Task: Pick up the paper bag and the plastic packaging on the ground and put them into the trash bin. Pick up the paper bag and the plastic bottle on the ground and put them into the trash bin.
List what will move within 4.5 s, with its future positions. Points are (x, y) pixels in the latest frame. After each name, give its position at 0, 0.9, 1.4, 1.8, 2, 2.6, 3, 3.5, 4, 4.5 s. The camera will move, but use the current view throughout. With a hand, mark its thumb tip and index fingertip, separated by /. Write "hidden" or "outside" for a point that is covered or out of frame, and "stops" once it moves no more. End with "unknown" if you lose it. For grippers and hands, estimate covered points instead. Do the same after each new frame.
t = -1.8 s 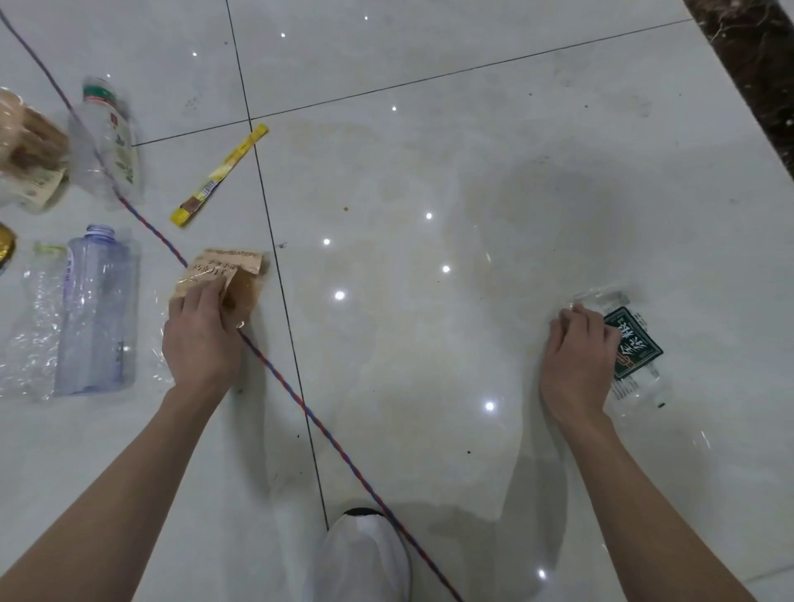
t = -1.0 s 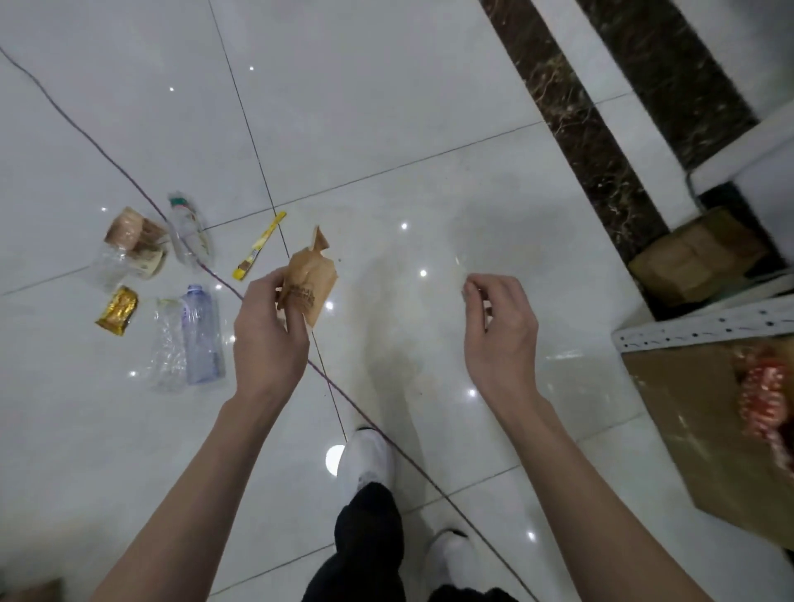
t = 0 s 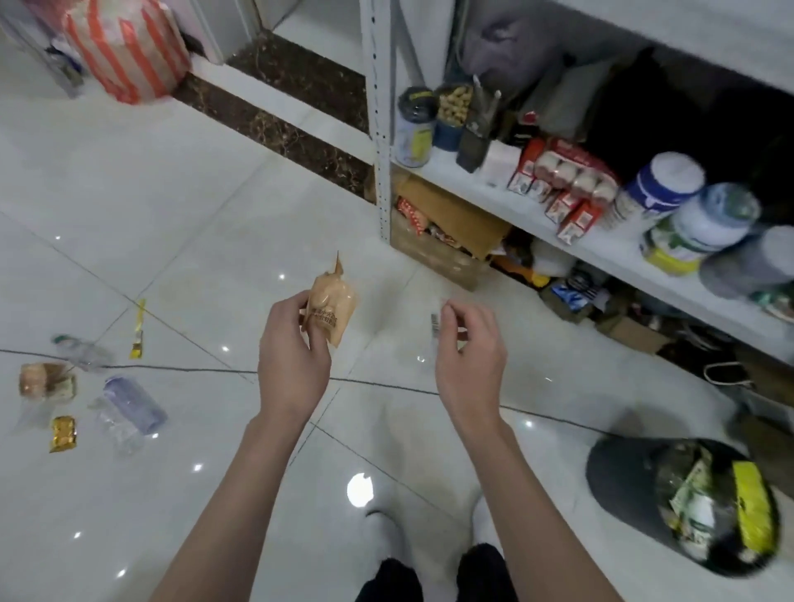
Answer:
small brown paper snack bag: (329, 307) (733, 486) (725, 478) stops
clear plastic packaging with dark green label: (447, 326) outside (779, 539) (781, 543) (781, 543) hidden hidden hidden hidden hidden
left hand: (310, 318)/(313, 294) outside/(793, 495) (740, 499)/(725, 479) (718, 459)/(702, 437) (702, 455)/(676, 425) (377, 471)/(355, 448) (135, 540)/(108, 522) outside outside outside
right hand: (447, 311)/(436, 304) outside outside (789, 493)/(790, 480) (756, 469)/(757, 449) (468, 441)/(468, 412) (250, 448)/(248, 415) (65, 372)/(56, 345) outside outside

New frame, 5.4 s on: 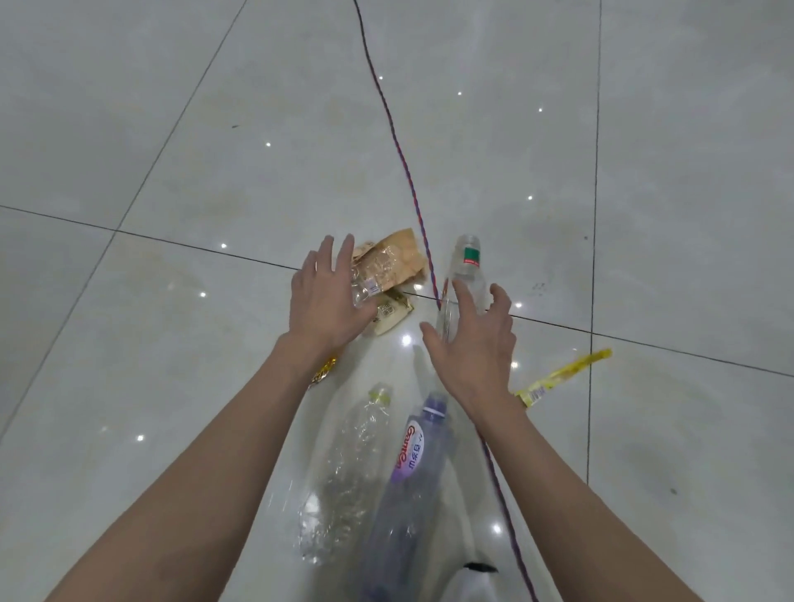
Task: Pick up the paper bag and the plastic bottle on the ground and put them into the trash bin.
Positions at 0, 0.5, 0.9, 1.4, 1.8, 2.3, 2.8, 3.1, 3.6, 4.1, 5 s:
brown paper bag with clear window: (386, 264) (361, 240) hidden hidden hidden hidden hidden hidden hidden hidden hidden
clear bottle with red and green labels: (463, 288) (483, 295) outside hidden hidden hidden hidden hidden hidden hidden hidden
left hand: (378, 297)/(346, 238) (345, 284)/(314, 234) unknown
right hand: (426, 321)/(458, 280) (462, 335)/(489, 281) unknown

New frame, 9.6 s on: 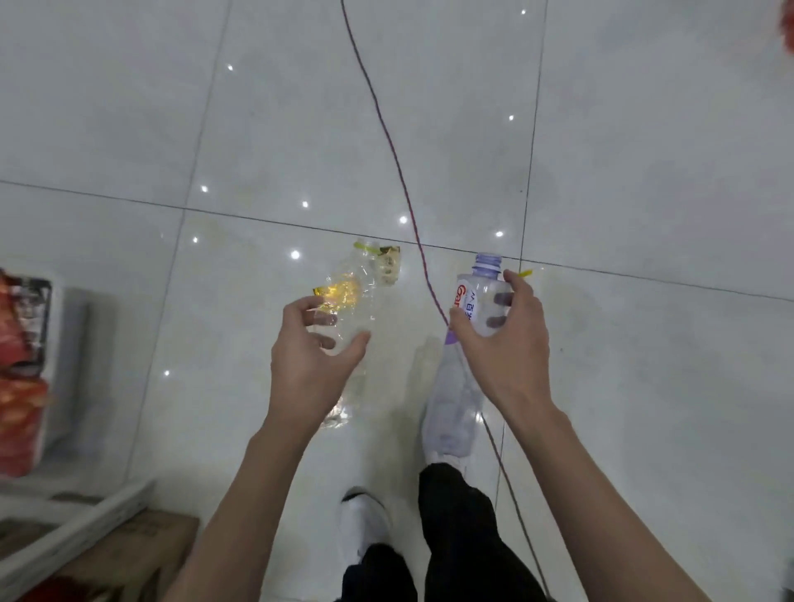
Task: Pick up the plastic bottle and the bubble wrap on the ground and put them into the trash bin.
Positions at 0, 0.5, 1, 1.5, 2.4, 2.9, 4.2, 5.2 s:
crinkled clear bottle with yellow-green neck ring: (344, 325) hidden hidden hidden hidden hidden outside outside
purple-tinted plastic bottle: (465, 357) hidden hidden hidden hidden hidden outside hidden

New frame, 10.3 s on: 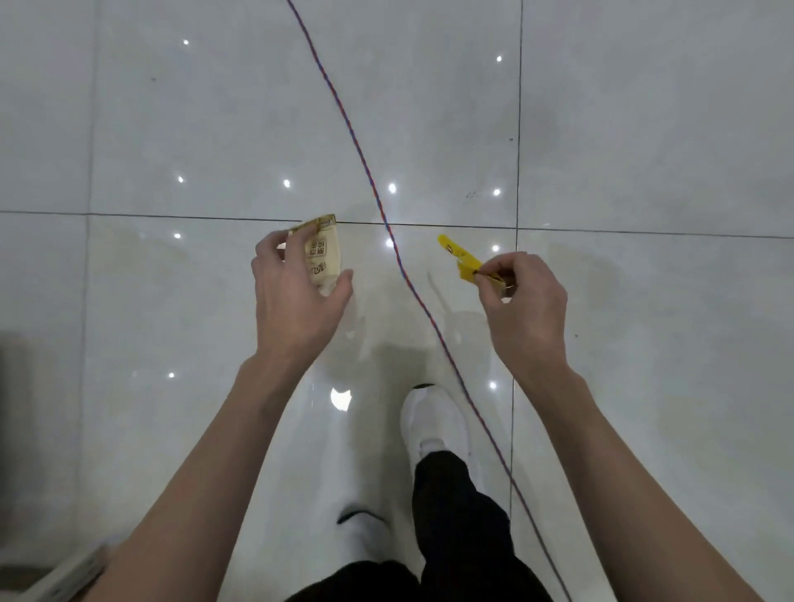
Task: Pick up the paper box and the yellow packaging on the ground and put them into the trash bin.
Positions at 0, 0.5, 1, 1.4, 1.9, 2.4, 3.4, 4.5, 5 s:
small beige paper carton: (318, 252) hidden hidden hidden hidden hidden outside outside outside
long yellow wrapper: (474, 264) hidden hidden hidden hidden hidden outside outside outside

